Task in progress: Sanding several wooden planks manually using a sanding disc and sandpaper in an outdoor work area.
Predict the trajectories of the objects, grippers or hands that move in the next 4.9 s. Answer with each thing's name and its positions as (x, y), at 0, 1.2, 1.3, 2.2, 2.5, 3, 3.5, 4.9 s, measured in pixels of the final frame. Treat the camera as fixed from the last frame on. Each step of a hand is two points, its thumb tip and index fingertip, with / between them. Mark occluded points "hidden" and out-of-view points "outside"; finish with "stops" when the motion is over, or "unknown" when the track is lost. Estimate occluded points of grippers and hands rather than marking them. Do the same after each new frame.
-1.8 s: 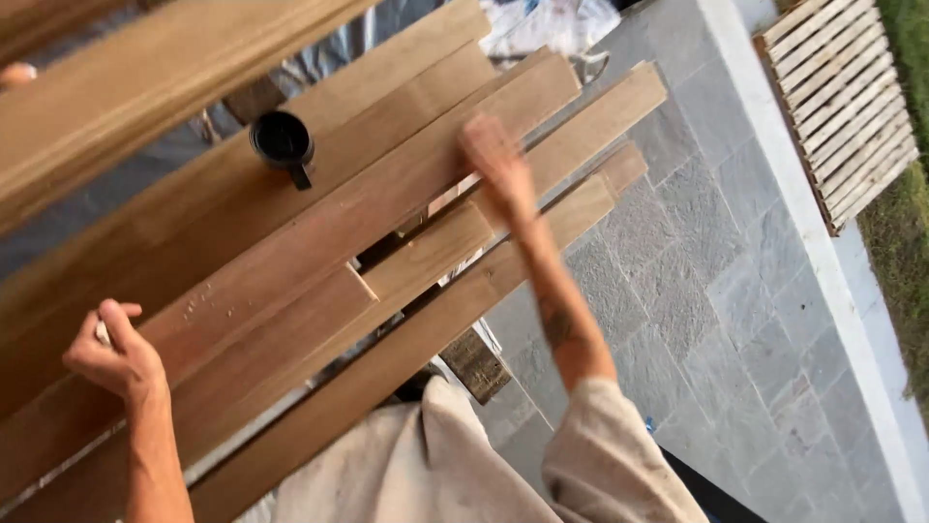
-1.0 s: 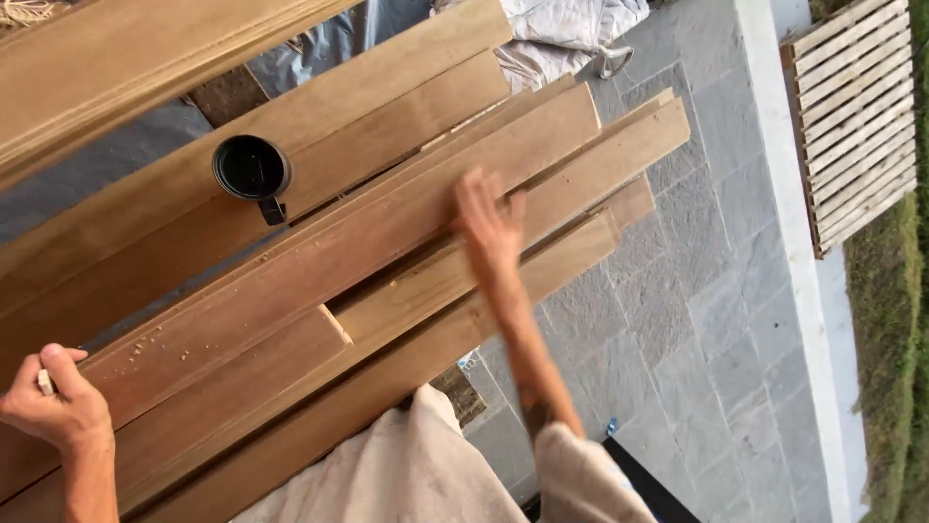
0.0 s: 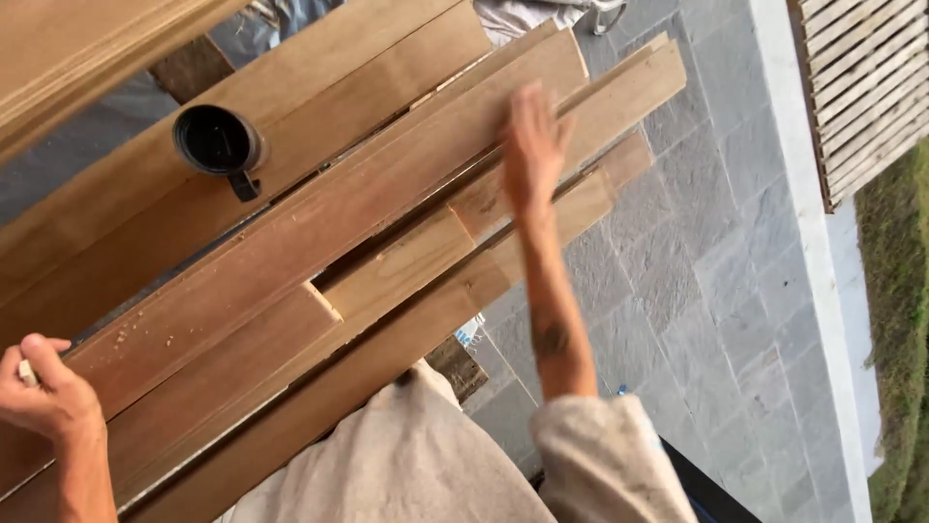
folded yellow sanding disc: hidden (196, 308) (167, 326) outside (64, 364) (100, 422) (136, 480) hidden
small white folded sandpaper: (28, 372) (16, 375) (9, 375) outside outside outside outside hidden
left hand: (29, 343)/(64, 353) (13, 345)/(60, 347) (9, 349)/(56, 350) outside outside outside outside outside
right hand: (535, 130)/(525, 88) (246, 315)/(209, 301) (363, 218)/(322, 204) outside (88, 415)/(15, 406) outside (83, 463)/(51, 397) unknown

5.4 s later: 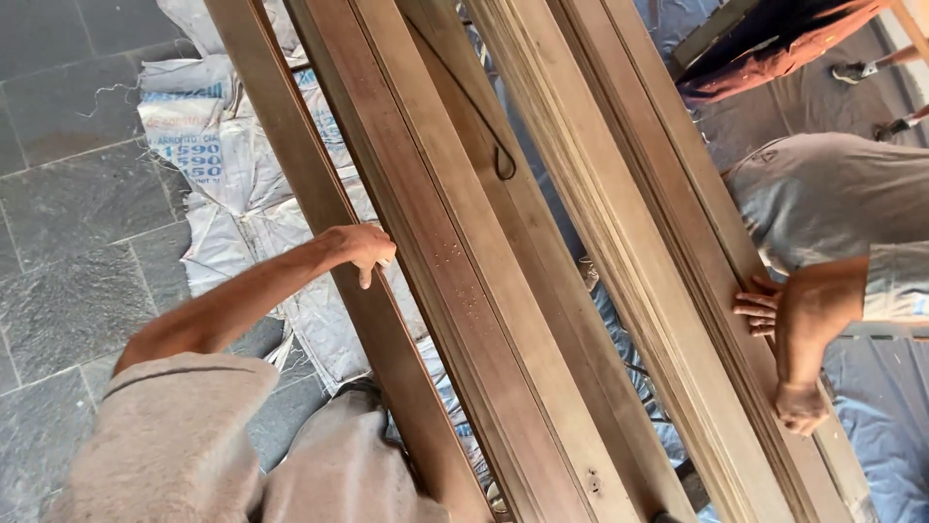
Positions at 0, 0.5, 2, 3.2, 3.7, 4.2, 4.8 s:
folded yellow sanding disc: hidden hidden (541, 512) (560, 454) stops
small white folded sandpaper: hidden hidden (498, 485) (519, 403) stops
long reddish-brown wooden plank: (360, 283) (382, 322) outside stops
left hand: (364, 289)/(379, 271) (403, 300)/(402, 286) outside outside unknown

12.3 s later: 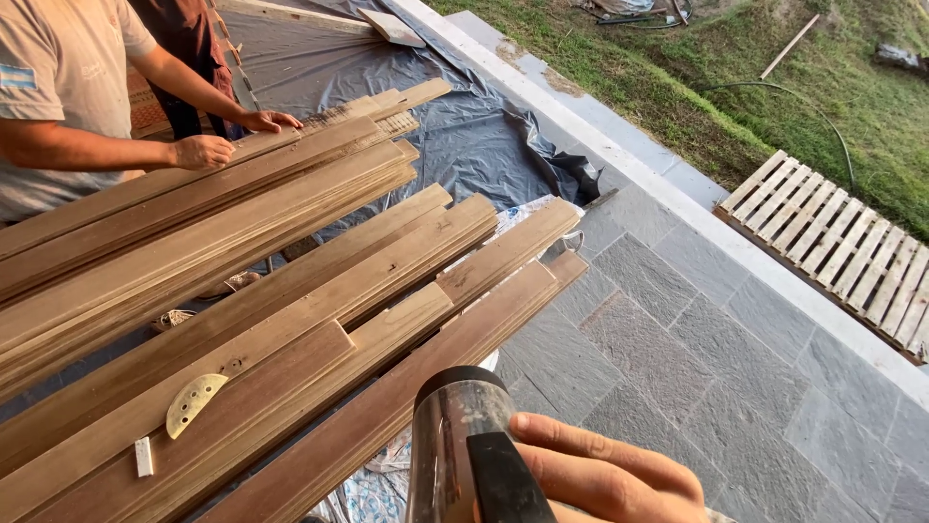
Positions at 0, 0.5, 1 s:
steel travel mug with black lid and handle: (472, 453) (504, 381) (521, 342)

